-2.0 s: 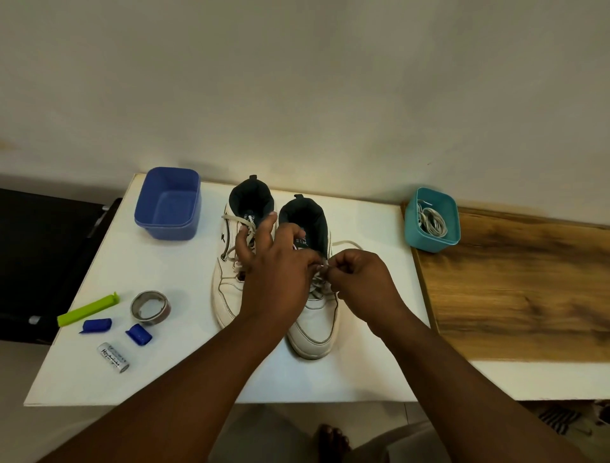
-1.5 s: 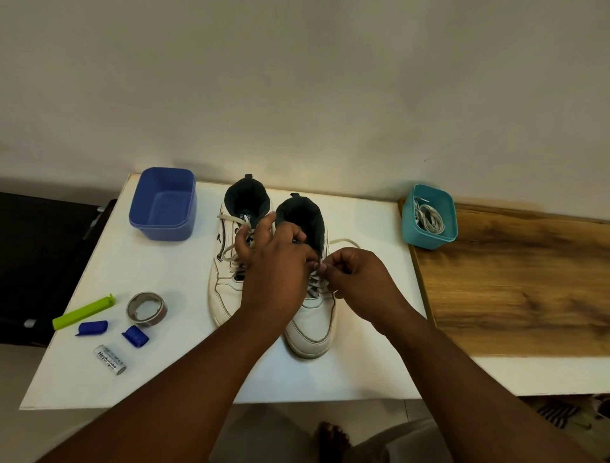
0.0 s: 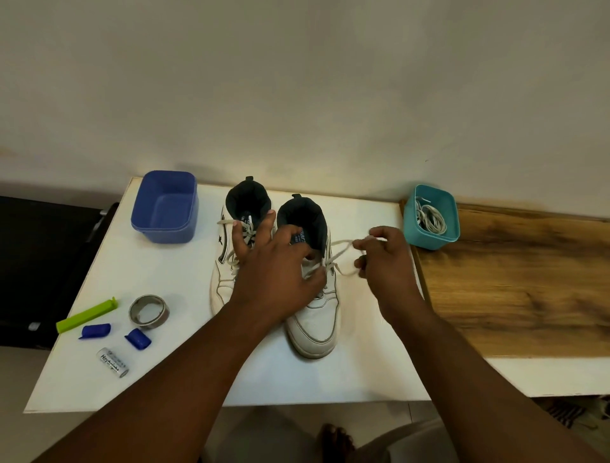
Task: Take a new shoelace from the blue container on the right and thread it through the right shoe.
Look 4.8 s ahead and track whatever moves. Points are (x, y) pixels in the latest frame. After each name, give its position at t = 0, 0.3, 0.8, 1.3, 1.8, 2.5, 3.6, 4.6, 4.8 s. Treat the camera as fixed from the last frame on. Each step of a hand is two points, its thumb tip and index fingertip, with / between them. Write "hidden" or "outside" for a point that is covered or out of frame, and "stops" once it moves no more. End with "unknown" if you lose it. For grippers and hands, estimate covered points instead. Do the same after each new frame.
white shoelace: (327, 265) (318, 269) (324, 265) (322, 268) (321, 270) (316, 272) (315, 275) (299, 272) (297, 269)
left hand: (325, 265)/(308, 251) (326, 286)/(306, 242) (325, 287)/(300, 249) (319, 284)/(297, 250) (318, 284)/(302, 245) (307, 211)/(324, 228) (304, 241)/(277, 279) (292, 258)/(293, 276) (289, 268)/(293, 275)
right hand: (362, 242)/(357, 239) (337, 263)/(331, 258) (425, 229)/(428, 224) (347, 263)/(351, 256) (336, 275)/(337, 275) (355, 227)/(352, 222) (343, 239)/(333, 229) (306, 265)/(302, 267) (304, 266)/(297, 267)

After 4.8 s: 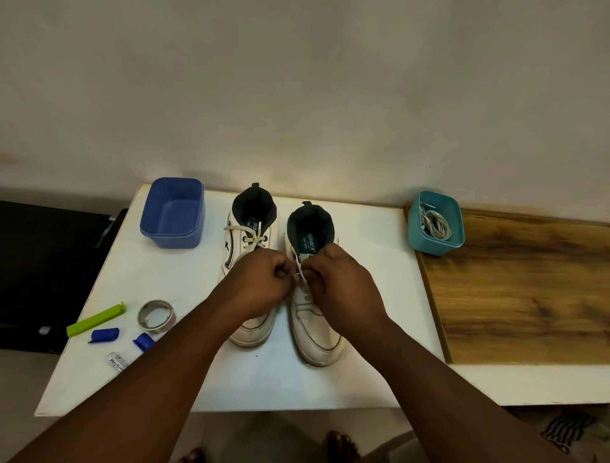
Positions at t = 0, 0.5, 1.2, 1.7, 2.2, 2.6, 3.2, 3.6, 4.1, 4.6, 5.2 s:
white shoelace: (302, 274) (305, 278) (306, 276) (313, 279) (317, 279) (300, 266) (314, 280) (312, 281) (300, 270) (302, 269) (302, 274)
left hand: (295, 273)/(298, 280) (232, 207)/(238, 208) (249, 264)/(248, 258) (260, 254)/(258, 246) (296, 242)/(310, 251) (292, 234)/(306, 241) (273, 232)/(277, 248) (296, 250)/(291, 268) (291, 254)/(297, 268) (293, 255)/(298, 275) (286, 254)/(284, 263)
right hand: (309, 271)/(302, 272) (327, 270)/(310, 244) (348, 268)/(320, 243) (347, 246)/(352, 285) (346, 225)/(338, 222) (307, 257)/(306, 263) (363, 226)/(350, 225) (318, 255)/(312, 246) (310, 261)/(308, 262) (309, 261)/(307, 263) (315, 262)/(306, 249)

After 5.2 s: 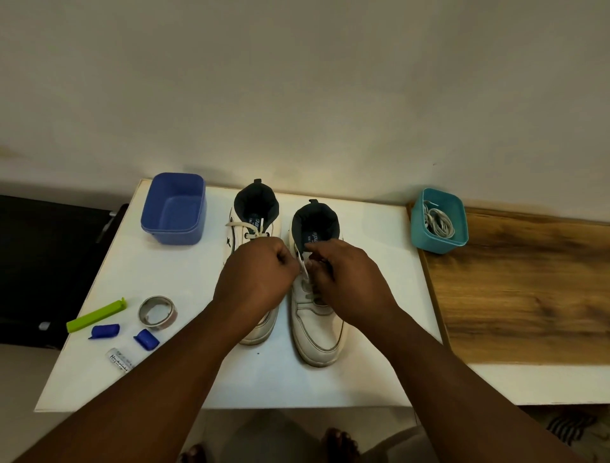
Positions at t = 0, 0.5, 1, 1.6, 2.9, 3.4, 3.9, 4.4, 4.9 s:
white shoelace: (304, 272) (298, 269) (312, 272) (314, 263) (321, 276) (322, 280) (324, 280) (325, 280) (325, 269)
left hand: (289, 252)/(286, 261) (205, 216)/(216, 213) (289, 273)/(275, 264) (290, 206)/(303, 209) (310, 251)/(310, 248) (319, 257)/(315, 254) (320, 256)/(317, 254) (324, 255)/(319, 251) (334, 270)/(309, 220)
right hand: (318, 259)/(308, 247) (331, 259)/(315, 243) (343, 249)/(325, 233) (323, 235)/(306, 236) (334, 262)/(331, 274) (336, 266)/(332, 268) (337, 264)/(330, 267) (344, 259)/(337, 265) (429, 219)/(433, 212)

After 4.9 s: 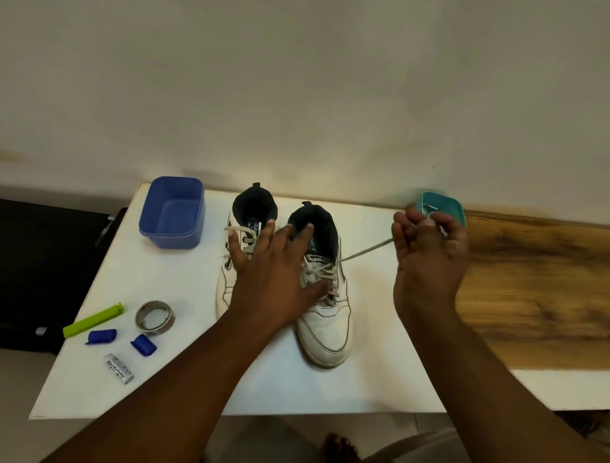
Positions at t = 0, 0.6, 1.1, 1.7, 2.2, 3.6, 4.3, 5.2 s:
white shoelace: (324, 273) (310, 272) (318, 248) (320, 276) (323, 282) (319, 275) (317, 283) (339, 255)
left hand: (332, 275)/(308, 224) (306, 253)/(308, 248) (301, 255)/(321, 241) (308, 239)/(316, 236) (318, 257)/(317, 255) (335, 281)/(315, 237) (290, 246)/(291, 216) (337, 276)/(326, 255)
right hand: (428, 223)/(432, 216) (293, 280)/(290, 265) (307, 257)/(302, 281) (332, 257)/(338, 265) (334, 265)/(328, 267) (357, 253)/(359, 251) (337, 266)/(337, 265) (344, 253)/(344, 251)

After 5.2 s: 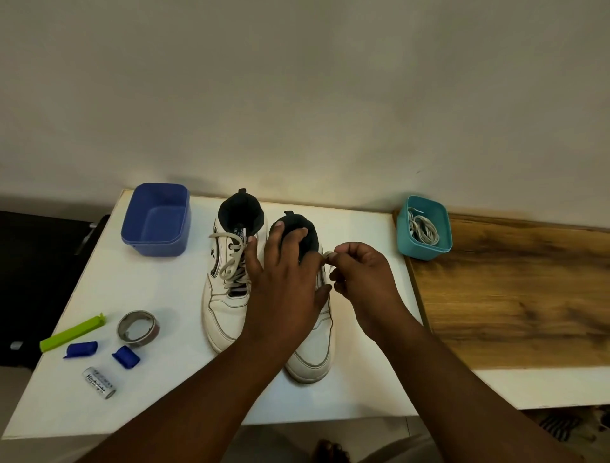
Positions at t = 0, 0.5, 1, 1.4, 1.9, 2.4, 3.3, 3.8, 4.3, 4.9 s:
white shoelace: (326, 260) (328, 263) (306, 286) (303, 287) (297, 286) (292, 287) (301, 286) (304, 284) (299, 280) (310, 291)
left hand: (324, 281)/(313, 260) (327, 273)/(316, 253) (268, 229)/(262, 250) (287, 258)/(273, 282) (282, 258)/(284, 280) (280, 257)/(283, 280) (252, 241)/(261, 244) (271, 245)/(279, 236) (297, 248)/(297, 232) (304, 262)/(322, 242)
right hand: (331, 258)/(331, 256) (339, 256)/(349, 245) (334, 237)/(328, 223) (312, 254)/(301, 255) (302, 262)/(297, 267) (302, 264)/(297, 273) (337, 266)/(331, 266) (331, 251)/(326, 268) (301, 270)/(293, 258) (314, 263)/(312, 262)

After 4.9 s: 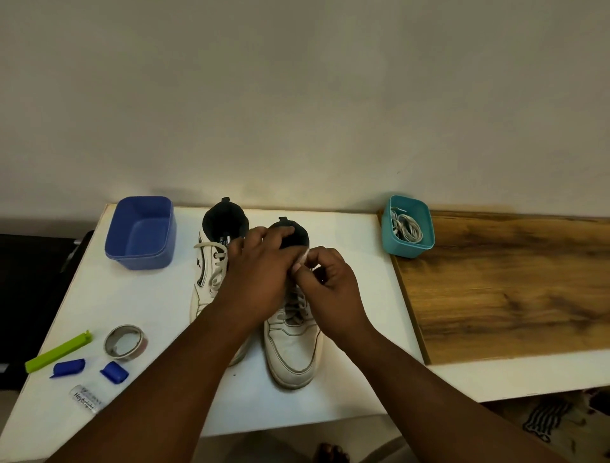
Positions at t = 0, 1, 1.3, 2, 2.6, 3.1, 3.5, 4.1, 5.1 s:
left hand: (289, 268)/(306, 246) (284, 260)/(282, 258) (284, 258)/(280, 254) (282, 252)/(282, 259) (281, 263)/(281, 272) (284, 274)/(283, 260) (267, 272)/(281, 266) (274, 267)/(282, 263) (275, 273)/(275, 262)
right hand: (298, 268)/(295, 266) (297, 264)/(302, 264) (295, 268)/(287, 256) (300, 264)/(295, 258) (315, 259)/(307, 266) (298, 271)/(300, 259) (305, 271)/(299, 267) (306, 262)/(297, 262) (307, 260)/(308, 256)

